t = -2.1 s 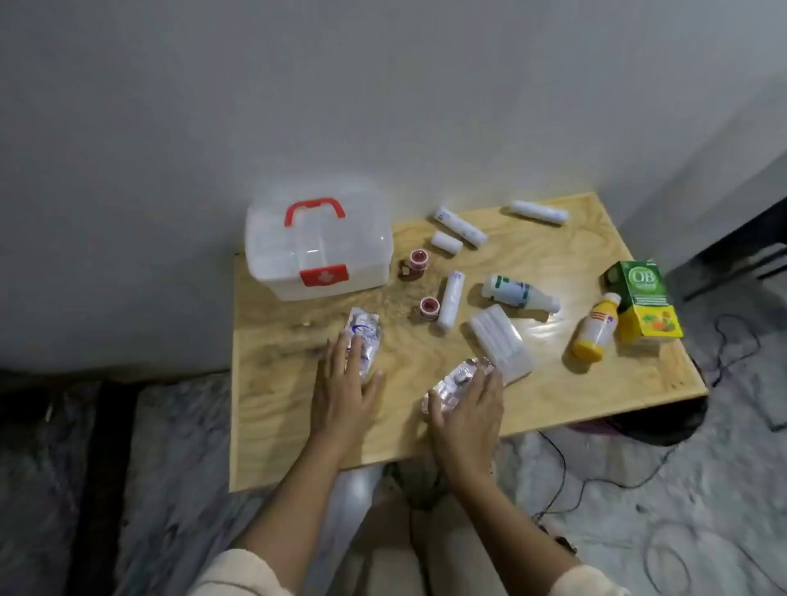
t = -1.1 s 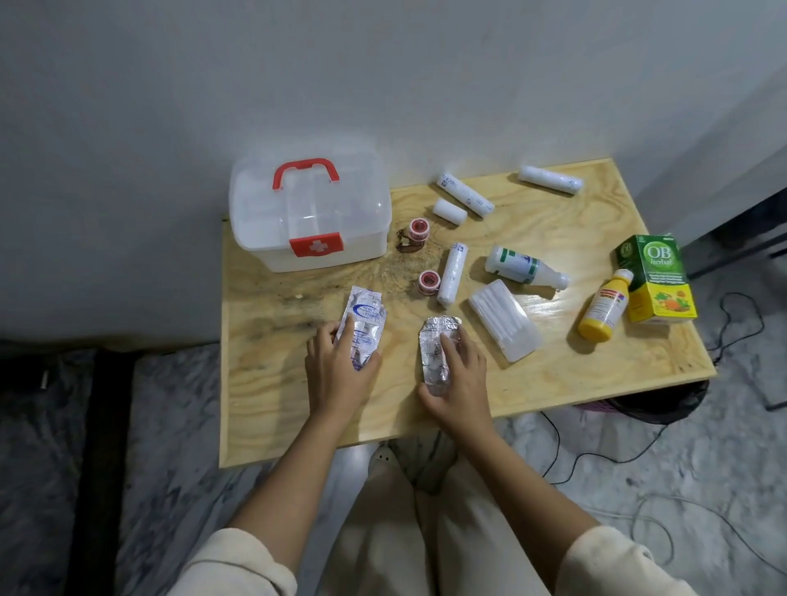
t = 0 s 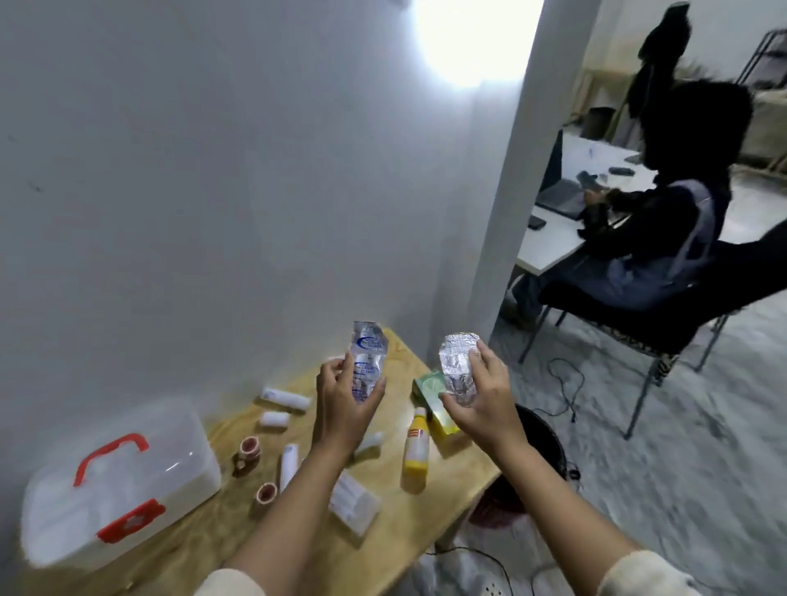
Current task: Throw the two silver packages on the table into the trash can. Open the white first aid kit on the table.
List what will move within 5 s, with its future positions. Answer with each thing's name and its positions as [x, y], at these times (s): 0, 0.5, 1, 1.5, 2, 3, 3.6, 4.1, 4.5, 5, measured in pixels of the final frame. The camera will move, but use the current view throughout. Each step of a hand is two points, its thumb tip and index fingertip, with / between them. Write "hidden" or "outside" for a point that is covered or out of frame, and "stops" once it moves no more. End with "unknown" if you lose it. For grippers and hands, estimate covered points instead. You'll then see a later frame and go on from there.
silver package with blue print: [368, 358] [516, 354] [485, 437] [482, 468] [482, 468] hidden hidden hidden hidden hidden
crumpled plain silver package: [459, 365] [601, 365] [552, 417] hidden hidden hidden hidden hidden hidden hidden
white first aid kit with red handle: [120, 489] hidden hidden hidden hidden [117, 480] [133, 484] [131, 479] [129, 485] [143, 497]
left hand: [387, 375]/[357, 354] [566, 336]/[537, 328] [526, 407]/[508, 401] [519, 398]/[499, 389] [494, 347]/[472, 334] [100, 531]/[13, 510] [108, 536]/[25, 507] [113, 532]/[29, 513] [115, 531]/[41, 527] [129, 565]/[54, 544]
right hand: [446, 392]/[470, 353] [586, 380]/[609, 359] [541, 423]/[556, 414] [539, 416]/[556, 406] [538, 360]/[554, 344] [142, 506]/[131, 466] [163, 526]/[125, 475] [143, 505]/[137, 503] [138, 490]/[128, 484] [98, 417]/[103, 409]

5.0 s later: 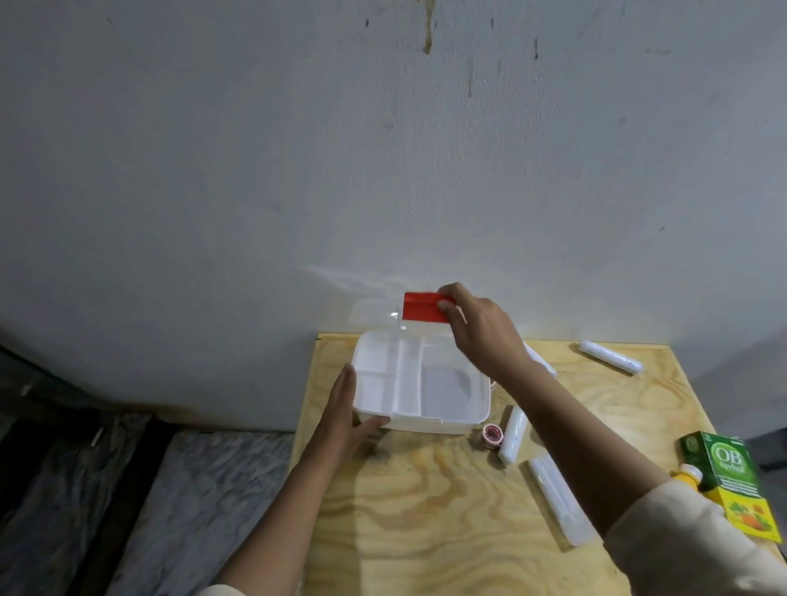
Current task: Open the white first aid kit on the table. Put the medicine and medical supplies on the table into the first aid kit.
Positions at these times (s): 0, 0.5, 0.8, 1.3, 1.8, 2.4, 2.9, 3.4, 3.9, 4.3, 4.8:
green and yellow medicine box: [730, 482] [730, 482] [730, 482] [730, 482] [730, 482] [730, 482] [731, 479] [558, 373] [456, 370] [439, 377] [433, 370]
left hand: [385, 416]/[346, 363] [385, 410]/[347, 363] [385, 412]/[347, 364] [388, 414]/[352, 365] [399, 419]/[348, 368] [431, 413]/[357, 352] [432, 413]/[359, 354] [428, 417]/[353, 353] [428, 416]/[350, 355] [426, 419]/[355, 351] [425, 415]/[356, 346]
right hand: [440, 297]/[439, 291] [454, 259]/[464, 269] [466, 272]/[464, 271] [473, 271]/[472, 263] [481, 270]/[477, 261] [659, 433]/[678, 413] [717, 503]/[765, 515] [563, 413]/[592, 376] [475, 382]/[471, 345] [438, 396]/[437, 353] [421, 391]/[429, 350]

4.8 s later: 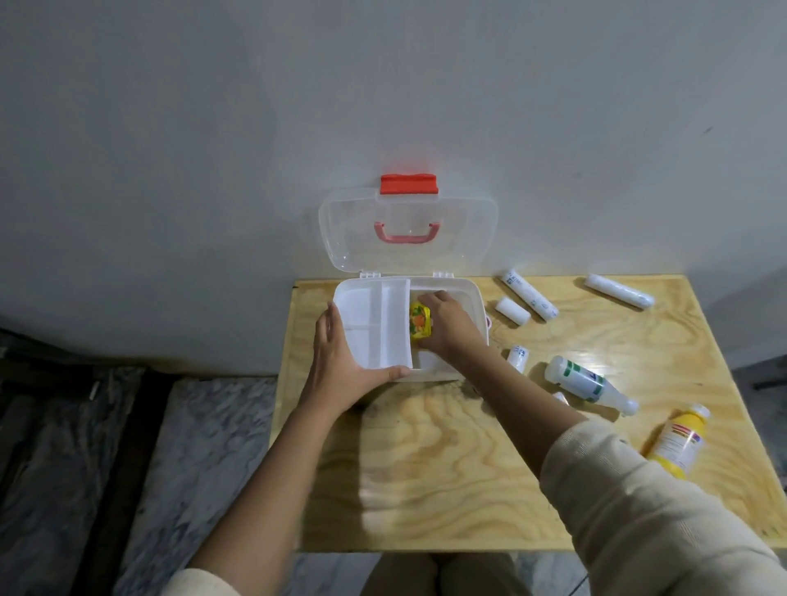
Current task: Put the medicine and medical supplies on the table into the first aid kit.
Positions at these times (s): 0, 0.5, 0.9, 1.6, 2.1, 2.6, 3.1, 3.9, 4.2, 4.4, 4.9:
green and yellow medicine box: [419, 320] [432, 333] stops
clear plastic pack of white gauze: [558, 443] [558, 443] [562, 428] [535, 383] [458, 323] [439, 309] [438, 314] [427, 318] stops
right hand: [409, 341]/[417, 295] [468, 309]/[467, 287] [540, 445]/[583, 417] [516, 413]/[550, 371] [475, 330]/[470, 293] [458, 330]/[440, 306] [444, 335]/[442, 294] [435, 338]/[425, 289] [421, 336]/[435, 299] [417, 342]/[433, 298] [426, 331]/[446, 289]

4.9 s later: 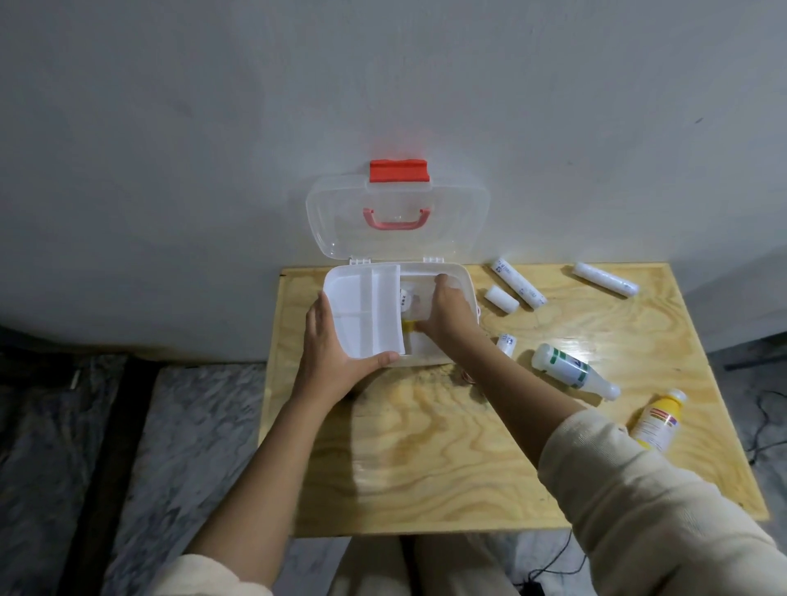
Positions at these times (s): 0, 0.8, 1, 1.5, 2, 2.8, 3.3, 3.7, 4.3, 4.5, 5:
yellow bottle with white cap: [658, 423] [658, 423] [658, 423] [668, 419] [675, 380] [420, 324] [414, 332] stops
white bottle with green label: [573, 371] [573, 371] [573, 371] [573, 371] [573, 371] [573, 371] [573, 371] [568, 369] [530, 324] [472, 324] [443, 337]
right hand: [416, 320]/[436, 278] [412, 318]/[417, 292] [435, 308]/[431, 284] [643, 409]/[688, 419] [638, 375]/[655, 384] [414, 345]/[412, 318] [437, 326]/[438, 298] [565, 376]/[585, 351] [522, 344]/[538, 311] [471, 344]/[479, 318] [447, 330]/[440, 313]

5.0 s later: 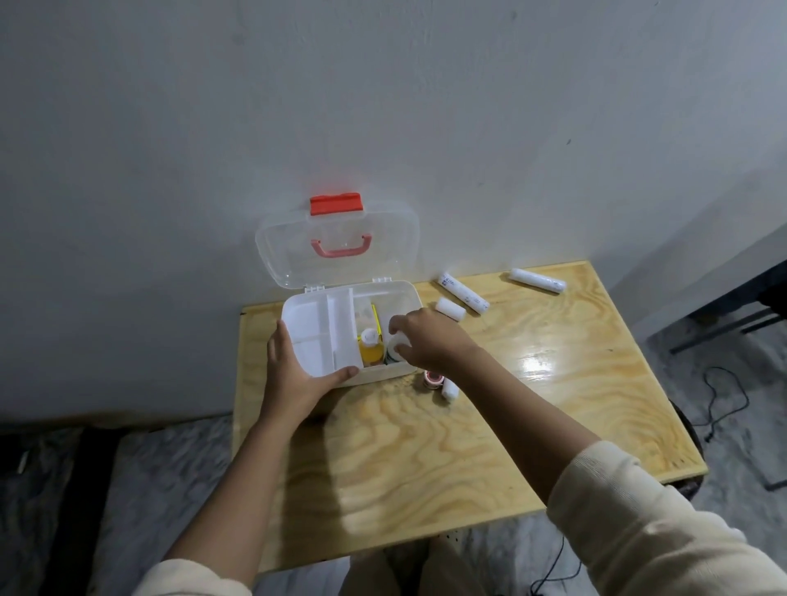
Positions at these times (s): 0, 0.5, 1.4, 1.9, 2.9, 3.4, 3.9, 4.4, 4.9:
long white bandage roll: [450, 390] [454, 369] [470, 281] [473, 292] [406, 291] [380, 309] stops
long white bandage roll: [464, 292] [464, 292] [455, 286] [461, 297] [397, 297] [381, 326] [378, 325] [389, 327] [389, 327]
long white bandage roll: [537, 280] [537, 280] [537, 280] [537, 280] [537, 280] [537, 280] [537, 280] [537, 280] [491, 286]
right hand: [400, 340]/[392, 325] [454, 356]/[463, 350] [464, 286]/[473, 279] [467, 302]/[475, 294] [394, 310]/[401, 279] [394, 316]/[386, 293] [383, 324]/[370, 302] [528, 289]/[527, 272] [502, 290]/[498, 278]

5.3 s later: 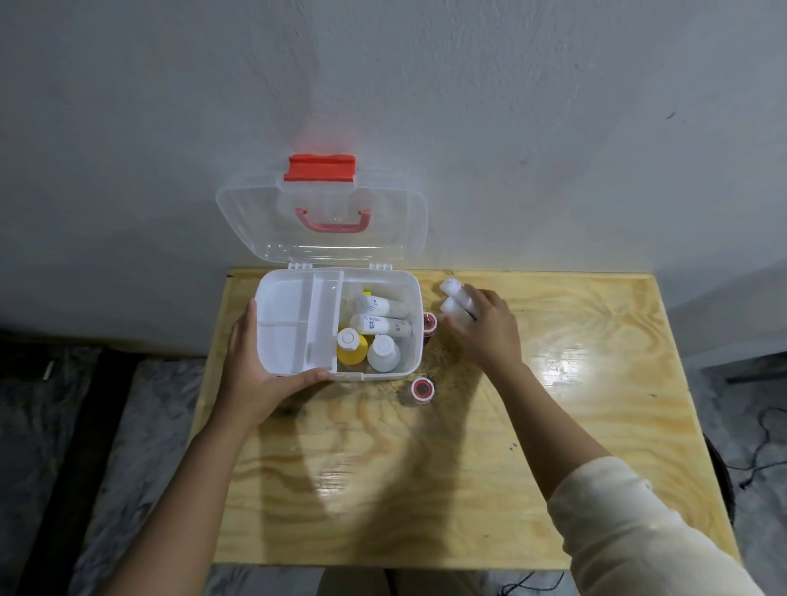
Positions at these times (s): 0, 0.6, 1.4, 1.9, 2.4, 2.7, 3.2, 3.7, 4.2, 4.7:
long white bandage roll: [460, 294] [478, 311] [305, 300] [320, 297] [324, 315] stops
short white bandage roll: [456, 312] [468, 318] [295, 314] [303, 320] [299, 336] [279, 344] stops
small red and white tape roll: [422, 390] [422, 390] [422, 390] [422, 390] [422, 390] [422, 390] [422, 390] [437, 352] [448, 346] [378, 295]
small red and white tape roll: [429, 323] [429, 323] hidden hidden hidden hidden hidden hidden [437, 330] [344, 276]
left hand: [332, 370]/[276, 297] [328, 374]/[271, 296] [296, 365]/[275, 292] [273, 330]/[271, 292] [287, 364]/[263, 297] [293, 366]/[267, 295] [293, 374]/[254, 292] [295, 363]/[256, 292] [296, 364]/[256, 292] [295, 368]/[262, 293]
right hand: [449, 313]/[460, 290] [458, 319]/[473, 313] [278, 315]/[311, 308] [289, 320]/[329, 290] [280, 338]/[298, 327] [279, 340]/[282, 334] [421, 396]/[447, 368] [430, 346]/[448, 310] [434, 337]/[439, 312] [343, 288]/[353, 252]

